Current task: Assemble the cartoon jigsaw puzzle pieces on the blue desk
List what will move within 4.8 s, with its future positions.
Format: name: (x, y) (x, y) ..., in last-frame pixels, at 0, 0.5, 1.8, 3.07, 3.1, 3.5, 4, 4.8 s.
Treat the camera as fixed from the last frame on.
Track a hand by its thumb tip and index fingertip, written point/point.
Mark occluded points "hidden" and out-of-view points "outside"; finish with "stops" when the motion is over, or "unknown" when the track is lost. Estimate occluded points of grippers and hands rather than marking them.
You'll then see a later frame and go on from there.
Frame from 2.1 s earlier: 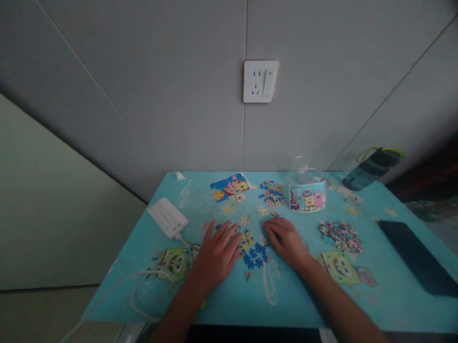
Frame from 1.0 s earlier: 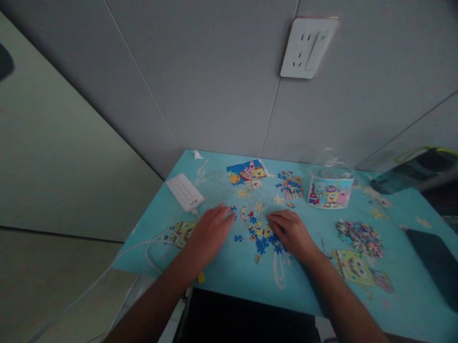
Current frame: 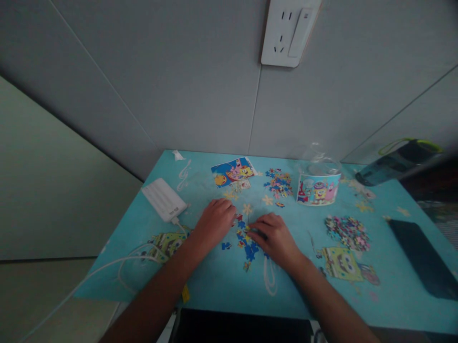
yellow puzzle piece: (248, 229) (248, 225) (249, 225) (249, 218) (249, 218) (251, 217) (253, 218) (267, 222)
left hand: (236, 216)/(234, 218) (236, 217)/(236, 216) (240, 221)/(244, 217) (244, 223)/(245, 222) (243, 223)/(245, 222) (242, 224)/(248, 220) (244, 222)/(246, 219) (238, 225)/(232, 219)
right hand: (250, 234)/(249, 228) (253, 230)/(251, 225) (255, 226)/(252, 226) (255, 222)/(248, 217) (255, 221)/(248, 217) (256, 221)/(251, 215) (254, 222)/(254, 216) (270, 240)/(269, 236)

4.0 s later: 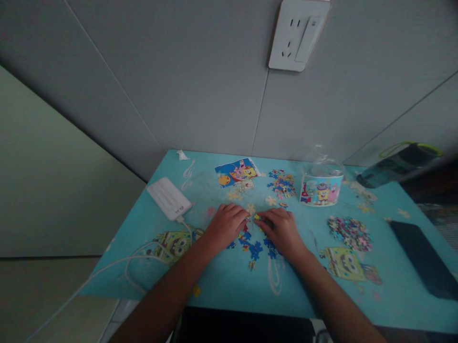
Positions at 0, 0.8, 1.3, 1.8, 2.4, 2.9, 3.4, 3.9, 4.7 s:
yellow puzzle piece: (257, 217) (271, 222) stops
blue puzzle piece: hidden hidden hidden (288, 239) (279, 250) (263, 258) (256, 261) (250, 253) (249, 251)
left hand: (248, 222)/(249, 219) (242, 224)/(236, 218) (256, 262)/(259, 250) (246, 268)/(253, 255) (249, 267)/(257, 258) (259, 267)/(266, 252) (256, 267)/(259, 255) (251, 258)/(255, 248) (252, 258)/(253, 247)
right hand: (258, 222)/(258, 216) (275, 239)/(273, 236) (274, 249)/(273, 248) (292, 252)/(287, 244) (286, 255)/(283, 250) (270, 259)/(266, 257) (263, 260)/(259, 258) (280, 239)/(275, 229) (272, 247)/(270, 245)

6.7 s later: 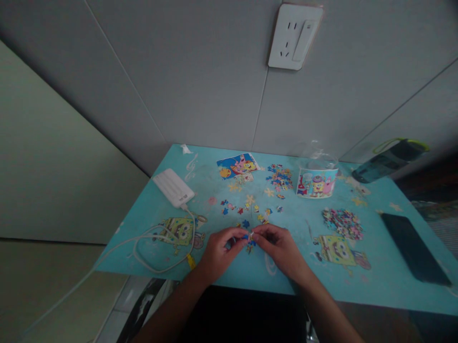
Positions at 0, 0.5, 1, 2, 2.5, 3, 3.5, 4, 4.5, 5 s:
pink and blue puzzle piece: (251, 234) (249, 233) (246, 234) (243, 231) (238, 230) (214, 224) (238, 197) (243, 197) (243, 195) (249, 201)
left hand: (246, 241)/(247, 235) (245, 238)/(247, 231) (246, 239)/(246, 229) (246, 237)/(246, 228) (238, 233)/(236, 221) (214, 224)/(214, 219) (239, 198)/(239, 192) (245, 197)/(245, 198) (244, 198)/(247, 196) (245, 209)/(254, 206)
right hand: (254, 236)/(251, 235) (252, 233)/(250, 232) (250, 236)/(249, 234) (261, 234)/(245, 224) (250, 236)/(241, 230) (232, 209)/(229, 207) (255, 202)/(251, 202) (261, 200)/(258, 201) (264, 201)/(260, 200) (266, 200)/(260, 200)

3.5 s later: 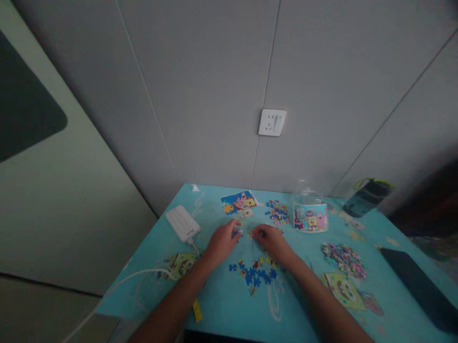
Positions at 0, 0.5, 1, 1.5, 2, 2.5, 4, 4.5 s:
pink and blue puzzle piece: (240, 232) (245, 232) (244, 230) (251, 236) stops
left hand: (241, 233)/(241, 227) (246, 232)/(246, 233) (246, 233)/(248, 231) (247, 244)/(255, 241) (251, 245)/(254, 244) (251, 244)/(254, 241) (252, 242)/(249, 244) (254, 242)/(253, 239)
right hand: (256, 236)/(252, 237) (262, 235)/(258, 236) (264, 235)/(261, 235) (266, 235)/(261, 235) (260, 240)/(257, 242) stops

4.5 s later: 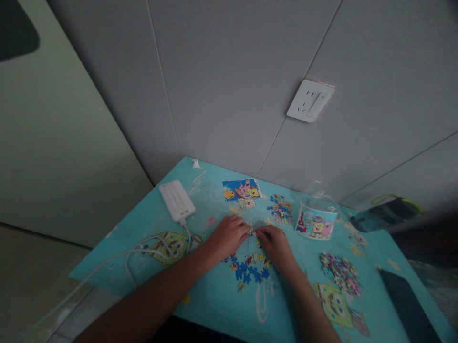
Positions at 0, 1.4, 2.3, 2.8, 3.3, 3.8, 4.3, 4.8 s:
left hand: (251, 236)/(251, 233) (249, 234)/(252, 233) (245, 233)/(247, 234) (242, 234)/(251, 236) (245, 236)/(250, 244) (247, 239)/(252, 236) (246, 237)/(251, 235) (247, 235)/(249, 232)
right hand: (260, 232)/(255, 234) (255, 235)/(255, 233) (276, 290)/(271, 289) (286, 238)/(281, 235) (284, 243)/(279, 240) (284, 244)/(280, 241) (280, 248)/(279, 238) (281, 248)/(278, 243)

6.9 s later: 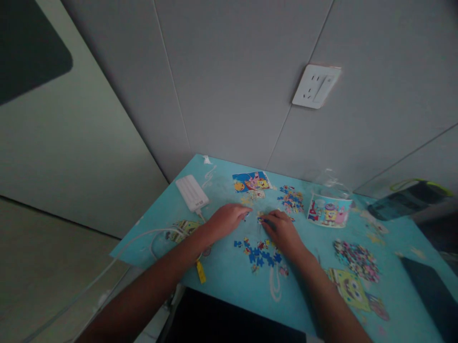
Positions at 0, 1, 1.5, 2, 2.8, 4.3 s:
left hand: (247, 214)/(253, 211) (249, 223)/(251, 218) (250, 225)/(251, 221) (248, 222)/(248, 224) (232, 215)/(236, 212) (236, 225)/(242, 222)
right hand: (264, 223)/(260, 219) (261, 225)/(258, 220) (263, 224)/(260, 218) (288, 219)/(283, 214) (276, 227)/(270, 224) (275, 227)/(270, 224)

